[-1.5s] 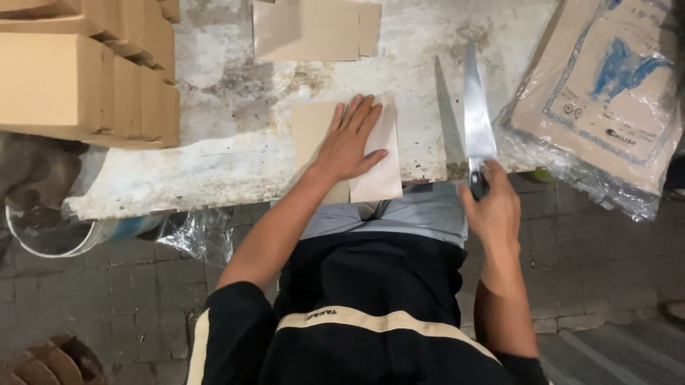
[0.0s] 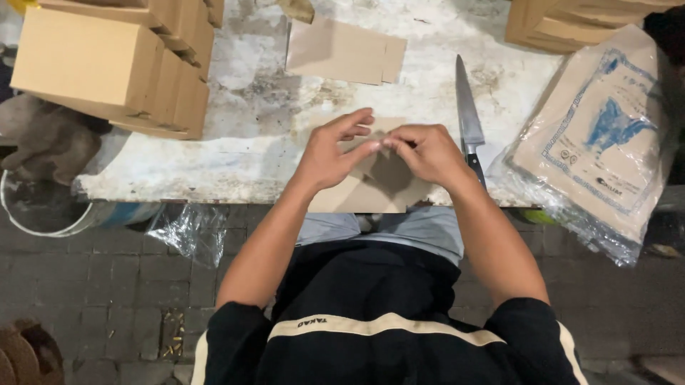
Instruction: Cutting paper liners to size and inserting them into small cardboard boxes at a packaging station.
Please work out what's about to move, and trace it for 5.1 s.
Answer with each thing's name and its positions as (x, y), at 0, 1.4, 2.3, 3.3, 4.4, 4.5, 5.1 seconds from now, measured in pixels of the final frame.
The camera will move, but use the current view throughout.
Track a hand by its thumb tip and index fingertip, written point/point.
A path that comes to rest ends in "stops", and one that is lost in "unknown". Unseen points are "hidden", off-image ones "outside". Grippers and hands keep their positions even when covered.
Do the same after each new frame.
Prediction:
bunch of brown glossy paper sheets: (369, 171) (361, 158) (378, 173) (373, 160) stops
left hand: (379, 148)/(371, 112) (369, 215)/(382, 182) (345, 195)/(348, 194) (336, 184)/(327, 192) (333, 175)/(323, 188) (335, 174)/(323, 186) (352, 181)/(359, 159)
right hand: (386, 140)/(384, 143) (419, 206)/(421, 186) (423, 198)/(419, 193) (412, 166)/(422, 153) (413, 164)/(418, 154) (411, 167)/(417, 155) (415, 163)/(422, 141)

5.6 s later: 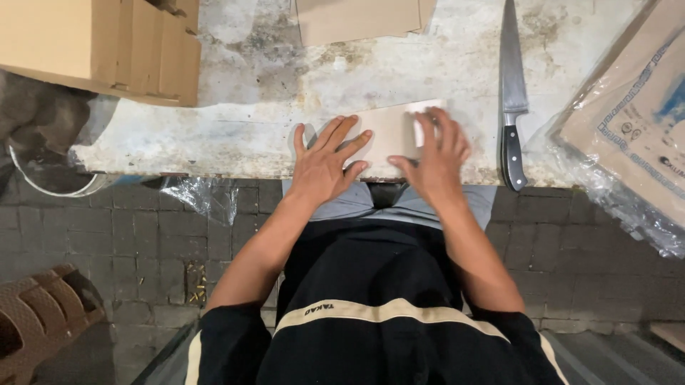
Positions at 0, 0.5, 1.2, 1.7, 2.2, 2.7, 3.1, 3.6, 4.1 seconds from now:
black-handled kitchen knife: (514, 94) (514, 94) (514, 94) (524, 90) (494, 163) (463, 227) (444, 196) (437, 191) (444, 188)
bunch of brown glossy paper sheets: (385, 137) (393, 125) (389, 124) (383, 127) (389, 127) (410, 118) (414, 135) (413, 133) (419, 125)
left hand: (366, 162)/(371, 134) (370, 162)/(368, 132) (355, 177)/(360, 144) (387, 193)/(387, 156) (391, 172)/(384, 175) (426, 172)/(422, 168) (439, 203)/(431, 176) (445, 177)/(448, 136) (449, 176)/(456, 136)
right hand: (392, 155)/(416, 114) (444, 151)/(463, 126) (452, 130)/(452, 115) (507, 150)/(546, 120) (496, 223)/(507, 201) (483, 271)/(479, 257) (449, 236)/(464, 216) (432, 220)/(434, 210) (438, 210)/(438, 215)

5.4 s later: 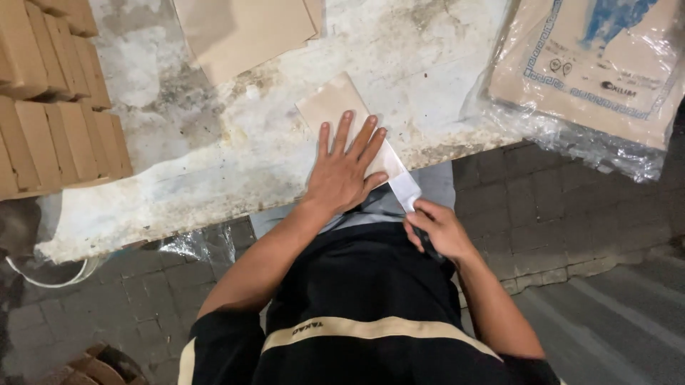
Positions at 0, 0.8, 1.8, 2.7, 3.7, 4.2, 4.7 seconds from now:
black-handled kitchen knife: (401, 184) (401, 185) (398, 149) (432, 61) (438, 70) stops
bunch of brown glossy paper sheets: (350, 134) (363, 153) (366, 164) (358, 151) (358, 152) (319, 135) (239, 39)
left hand: (389, 176)/(383, 131) (377, 160)/(372, 118) (377, 161)/(374, 121) (335, 139)/(317, 91) (327, 158)/(314, 99) (254, 134)/(260, 127) (201, 78)/(199, 66)
right hand: (407, 215)/(408, 226) (398, 214)/(402, 228) (397, 191)/(395, 199) (440, 114)/(452, 95) (387, 189)/(395, 153) (406, 152)/(400, 136) (421, 174)/(416, 169)

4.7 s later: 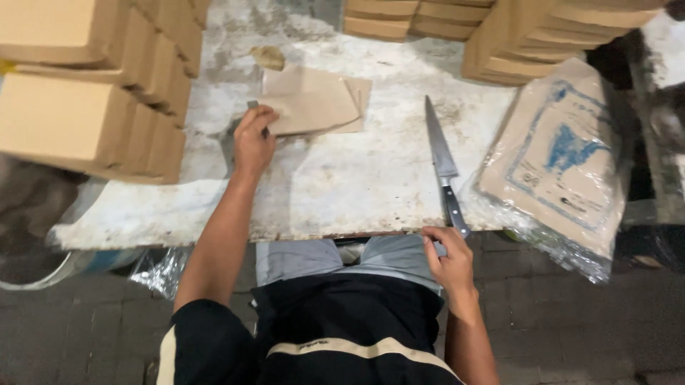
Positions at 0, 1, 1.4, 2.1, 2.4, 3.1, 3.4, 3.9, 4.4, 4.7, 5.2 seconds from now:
single glossy paper liner: hidden hidden hidden hidden hidden hidden (325, 105) (379, 89) (354, 182) (317, 199) (309, 198)
small lidded cardboard box: hidden hidden hidden (375, 205) (359, 186) (267, 189) (264, 192) (290, 179) (299, 168) stops

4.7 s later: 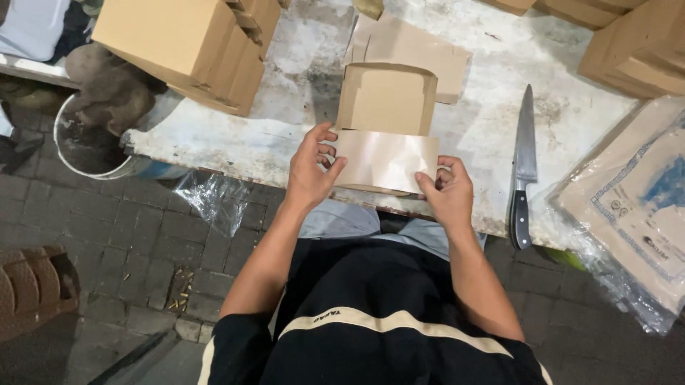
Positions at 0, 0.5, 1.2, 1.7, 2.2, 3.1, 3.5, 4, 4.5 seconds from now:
small lidded cardboard box: (385, 123) (385, 123) (381, 132) (381, 132) (385, 138) (388, 166) (383, 169) (365, 166) (266, 127)
left hand: (342, 159)/(326, 124) (337, 155)/(327, 122) (358, 199)/(342, 176) (363, 190)/(351, 163) (348, 113)/(346, 88) (349, 179)/(366, 175) (349, 200)/(362, 176) (347, 196)/(347, 181) (221, 162)/(237, 150)
right hand: (419, 175)/(433, 162) (412, 176)/(416, 165) (404, 182)/(408, 173) (397, 190)/(399, 168) (400, 205)/(409, 178) (412, 197)/(436, 184) (415, 200)/(435, 180) (409, 192)/(416, 180) (344, 187)/(345, 167)

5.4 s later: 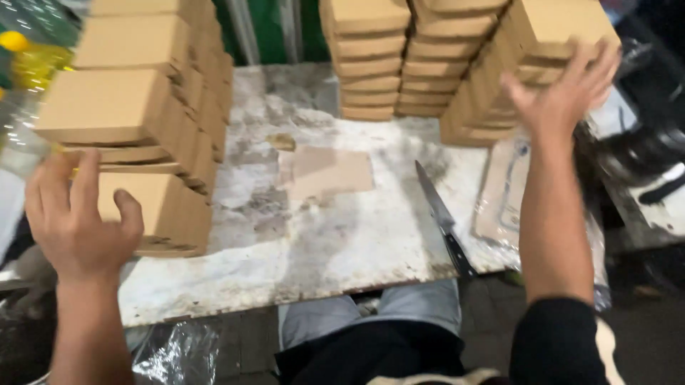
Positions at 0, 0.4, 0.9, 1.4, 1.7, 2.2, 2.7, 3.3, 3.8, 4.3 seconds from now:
small lidded cardboard box: (564, 27) (559, 57) (407, 226) (390, 225) (379, 218) (384, 237) (389, 242) (384, 247) (392, 249) (386, 249)
left hand: (116, 193)/(103, 156) (305, 251)/(305, 243) (402, 269)/(391, 228) (354, 216)/(356, 209) (331, 183)/(345, 181) (343, 188)/(356, 190) (352, 197)/(363, 197) (372, 221)/(375, 205) (365, 219)/(373, 218) (351, 199)/(363, 201)
right hand: (506, 78)/(575, 48) (522, 61)/(604, 39) (379, 265)/(420, 230) (375, 272)/(423, 235) (390, 277)/(431, 237) (417, 208)/(423, 197) (424, 211)/(426, 209) (417, 211)/(425, 207) (421, 220)/(408, 210) (413, 208)/(409, 193)

